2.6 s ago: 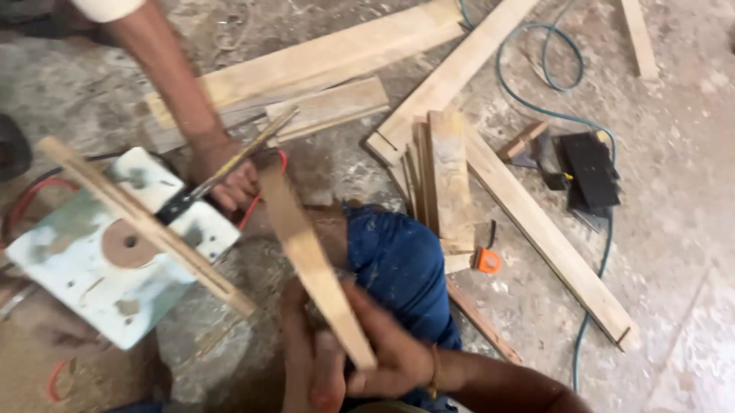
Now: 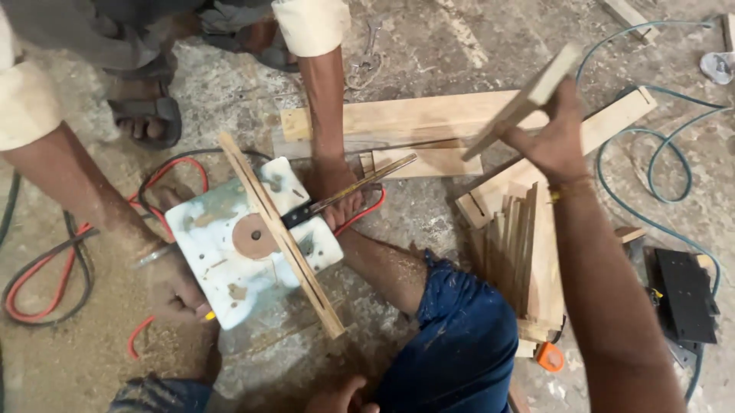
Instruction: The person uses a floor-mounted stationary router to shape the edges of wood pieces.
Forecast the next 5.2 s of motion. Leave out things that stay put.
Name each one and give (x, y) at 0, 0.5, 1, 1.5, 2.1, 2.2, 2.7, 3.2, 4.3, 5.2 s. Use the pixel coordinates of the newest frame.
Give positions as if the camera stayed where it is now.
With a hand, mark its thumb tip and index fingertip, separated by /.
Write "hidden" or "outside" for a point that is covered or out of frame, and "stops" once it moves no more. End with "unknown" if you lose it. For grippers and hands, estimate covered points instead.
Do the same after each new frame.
short pale wooden plank: (523, 101) (366, 155) (213, 67) (211, 82) (209, 53) (209, 51) (216, 64) (218, 77) (224, 81) (232, 86)
left hand: (374, 411)/(366, 384) (332, 286)/(245, 128) (198, 113)/(231, 86) (145, 70)/(211, 34) (152, 73)/(229, 58) (164, 78)/(236, 73) (170, 87)/(228, 62) (173, 98)/(238, 79) (174, 104)/(231, 70) (181, 111)/(230, 69)
right hand: (499, 129)/(536, 84) (300, 302)/(258, 91) (157, 100)/(169, 14) (182, 128)/(172, 36) (148, 102)/outside (171, 101)/outside (201, 105)/(185, 32) (204, 118)/(184, 39) (218, 135)/(197, 50) (231, 146)/(213, 52)

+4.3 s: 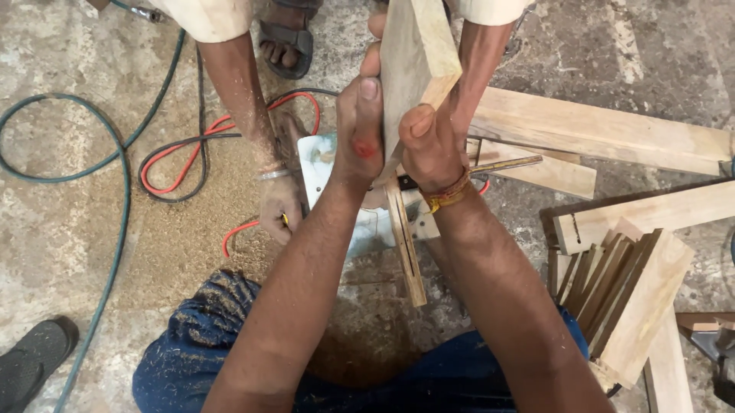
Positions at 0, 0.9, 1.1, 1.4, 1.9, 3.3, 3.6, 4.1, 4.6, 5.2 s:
short pale wooden plank: (417, 69) (421, 75) (423, 76) (424, 80) (427, 85) (434, 98) (436, 103) (438, 107) (441, 112) (444, 113)
left hand: (363, 82)/(410, 54) (366, 89)/(408, 52) (369, 92)/(409, 55) (370, 94)/(410, 57) (370, 99)/(410, 65) (376, 110)/(412, 75) (378, 112)/(416, 75) (378, 117)/(415, 82) stops
right hand: (421, 131)/(397, 30) (426, 143)/(407, 34) (426, 144)/(416, 26) (426, 154)/(457, 9) (429, 153)/(416, 36) (426, 148)/(421, 93) (426, 151)/(432, 98) (423, 155)/(422, 102) (430, 155)/(423, 108) (434, 158)/(429, 128)

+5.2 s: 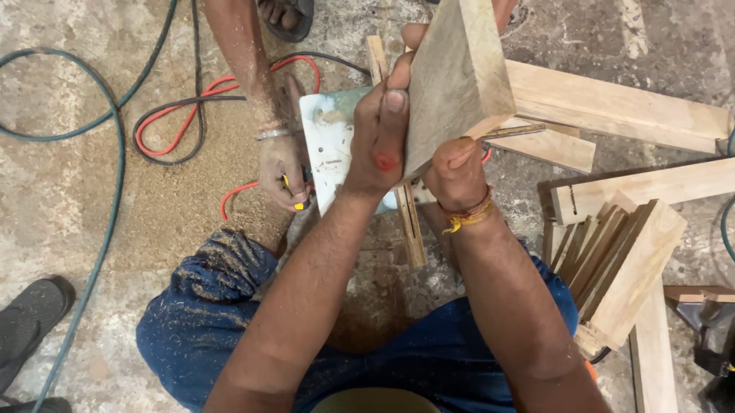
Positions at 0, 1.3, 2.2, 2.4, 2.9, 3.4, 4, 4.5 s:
short pale wooden plank: (457, 89) (513, 269) (614, 284) (617, 285) (621, 296) (621, 275) (608, 280) (597, 288)
left hand: (394, 94)/(430, 57) (450, 245)/(460, 227) (443, 310)/(431, 321) (448, 322)/(432, 292) (432, 299)/(429, 294) (407, 340)/(394, 338) (441, 295)/(439, 278) (422, 301)/(410, 268)
right hand: (442, 139)/(439, 106) (605, 368)/(550, 209) outside/(723, 259) outside/(719, 265) outside/(693, 274) outside/(699, 243) outside/(682, 245) outside/(661, 254)

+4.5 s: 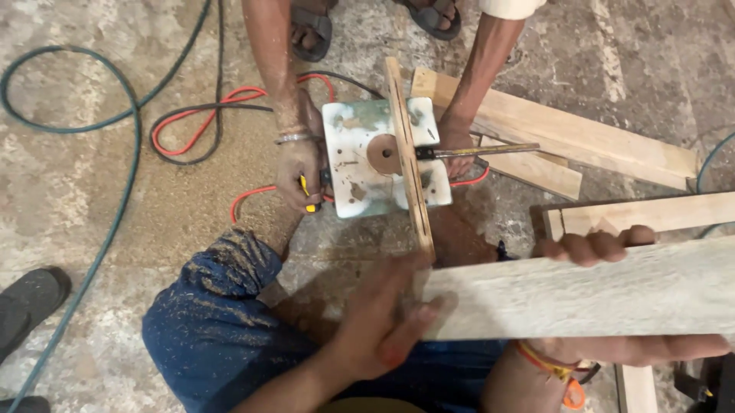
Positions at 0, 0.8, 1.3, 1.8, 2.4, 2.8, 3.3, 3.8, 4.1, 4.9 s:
short pale wooden plank: (586, 295) (555, 242) (491, 38) (461, 19) (438, 8) (435, 10) (425, 3) (425, 15) (412, 11) (410, 14)
left hand: (433, 296)/(421, 267) (424, 356)/(403, 374) (345, 233)/(341, 236) (422, 10)/outside (400, 12)/(427, 31) (398, 17)/(423, 27) (392, 22)/(421, 15) (400, 26)/(419, 18) (391, 34)/(401, 9) (389, 41)/(393, 19)
right hand: (721, 358)/(638, 262) (646, 270)/(623, 209) (443, 76)/(486, 18) (424, 77)/(437, 19) (422, 36)/outside (470, 19)/outside (437, 32)/outside (402, 38)/outside (403, 48)/outside (401, 58)/outside

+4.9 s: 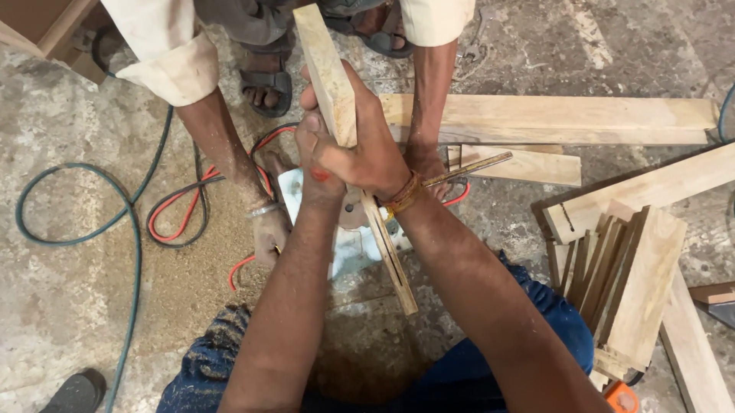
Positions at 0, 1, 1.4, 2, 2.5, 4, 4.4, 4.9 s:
short pale wooden plank: (327, 83) (337, 85) (339, 89) (337, 95) (330, 102) (344, 114) (350, 116) (355, 116)
left hand: (319, 108)/(320, 82) (319, 107)/(341, 78) (322, 116)/(343, 84) (330, 113)/(344, 86) (295, 138)/(300, 88) (321, 132)/(352, 109) (314, 131)/(348, 100) (315, 135)/(352, 102)
right hand: (323, 140)/(306, 72) (326, 138)/(314, 77) (327, 140)/(315, 80) (325, 141)/(313, 81) (323, 144)/(311, 90) (326, 150)/(317, 96) (326, 153)/(322, 99) (325, 151)/(327, 102)

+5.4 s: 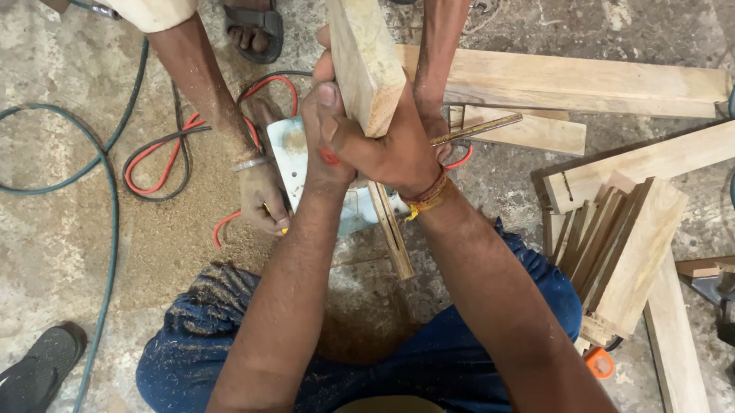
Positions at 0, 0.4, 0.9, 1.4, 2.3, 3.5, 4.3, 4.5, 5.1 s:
short pale wooden plank: (366, 69) (368, 71) (371, 75) (375, 80) (378, 81) (378, 86) (379, 87) (379, 87) (385, 88)
left hand: (317, 87)/(354, 45) (319, 90)/(354, 46) (324, 95)/(358, 52) (323, 95)/(364, 61) (324, 101)/(363, 57) (326, 106)/(363, 62) (327, 106)/(363, 60) (324, 110)/(363, 61) (328, 116)/(364, 62)
right hand: (327, 107)/(336, 49) (330, 114)/(338, 50) (334, 118)/(343, 53) (332, 122)/(336, 55) (341, 135)/(342, 80) (345, 144)/(347, 87) (336, 130)/(340, 71) (337, 132)/(343, 78) (346, 141)/(350, 83)

